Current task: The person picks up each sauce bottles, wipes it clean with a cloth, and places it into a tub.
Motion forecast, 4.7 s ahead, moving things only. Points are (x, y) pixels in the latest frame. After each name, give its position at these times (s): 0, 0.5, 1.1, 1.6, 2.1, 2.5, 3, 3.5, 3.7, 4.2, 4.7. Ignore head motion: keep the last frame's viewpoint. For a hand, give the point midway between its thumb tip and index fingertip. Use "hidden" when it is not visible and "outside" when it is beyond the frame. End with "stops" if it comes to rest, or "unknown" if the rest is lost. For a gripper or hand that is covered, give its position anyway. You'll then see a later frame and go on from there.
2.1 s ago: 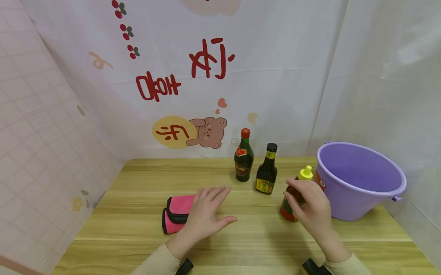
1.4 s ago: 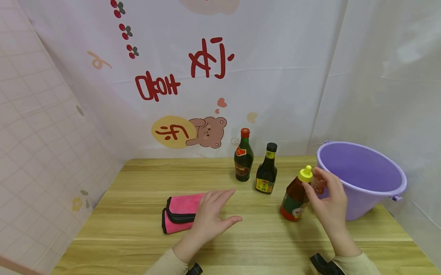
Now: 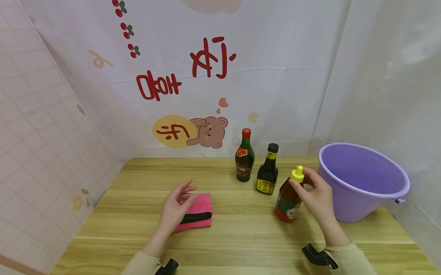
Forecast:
red sauce bottle with yellow cap: (289, 198) (270, 194) (246, 193) (239, 194) (236, 195) stops
pink cloth with black trim: (193, 212) (193, 212) (193, 212) (193, 212) (195, 213) (193, 214) (193, 213) (191, 214) (191, 214) (190, 208) (195, 193)
left hand: (194, 190) (186, 192) (191, 200) (195, 208) (201, 219) (202, 222) (201, 223) (201, 221) (201, 220) (202, 203) (212, 185)
right hand: (296, 177) (273, 174) (247, 172) (238, 173) stops

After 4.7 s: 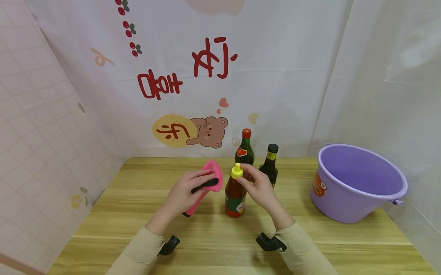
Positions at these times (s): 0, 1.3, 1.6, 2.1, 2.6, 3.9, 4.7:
pink cloth with black trim: (205, 189) (220, 191) (219, 195) (216, 201) (215, 208) (207, 192) (221, 187)
left hand: (212, 185) (225, 193) (221, 199) (219, 205) (221, 212) (211, 194) (225, 185)

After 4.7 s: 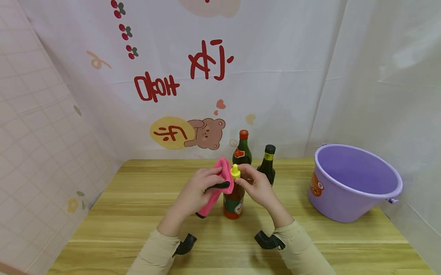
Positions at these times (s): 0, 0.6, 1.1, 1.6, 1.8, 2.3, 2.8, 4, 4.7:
pink cloth with black trim: (218, 188) (218, 191) (216, 198) (215, 203) (214, 206) (213, 210) (213, 212) (205, 208) (202, 194)
left hand: (223, 187) (223, 193) (220, 199) (218, 204) (217, 205) (219, 211) (218, 215) (207, 211) (204, 194)

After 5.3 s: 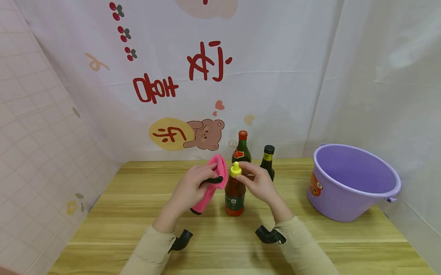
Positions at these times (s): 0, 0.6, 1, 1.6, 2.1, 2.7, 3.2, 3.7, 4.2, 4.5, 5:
pink cloth with black trim: (214, 184) (220, 186) (220, 190) (218, 196) (217, 201) (215, 209) (214, 212) (208, 207) (211, 188) (217, 183) (220, 187)
left hand: (216, 183) (225, 184) (226, 189) (223, 195) (222, 200) (222, 206) (222, 213) (214, 207) (215, 184) (220, 181) (225, 183)

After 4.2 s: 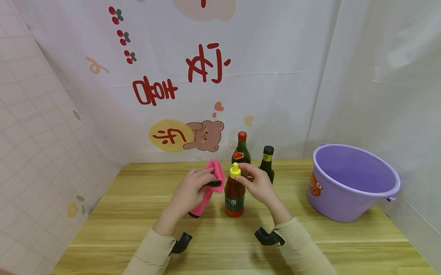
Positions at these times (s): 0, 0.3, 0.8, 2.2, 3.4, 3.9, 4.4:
pink cloth with black trim: (210, 189) (216, 184) (219, 188) (218, 198) (215, 209) (214, 213) (212, 212)
left hand: (215, 185) (220, 182) (225, 184) (223, 196) (221, 209) (220, 214) (217, 214)

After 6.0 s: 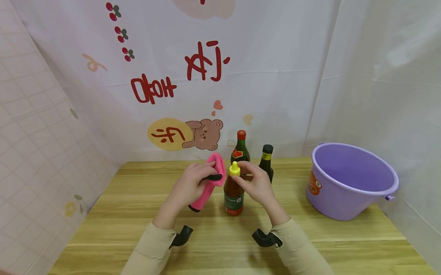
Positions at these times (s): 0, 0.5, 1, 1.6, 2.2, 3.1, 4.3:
pink cloth with black trim: (212, 183) (217, 185) (218, 187) (217, 193) (215, 199) (212, 210) (204, 188)
left hand: (215, 178) (222, 181) (223, 185) (221, 193) (219, 197) (220, 211) (209, 186)

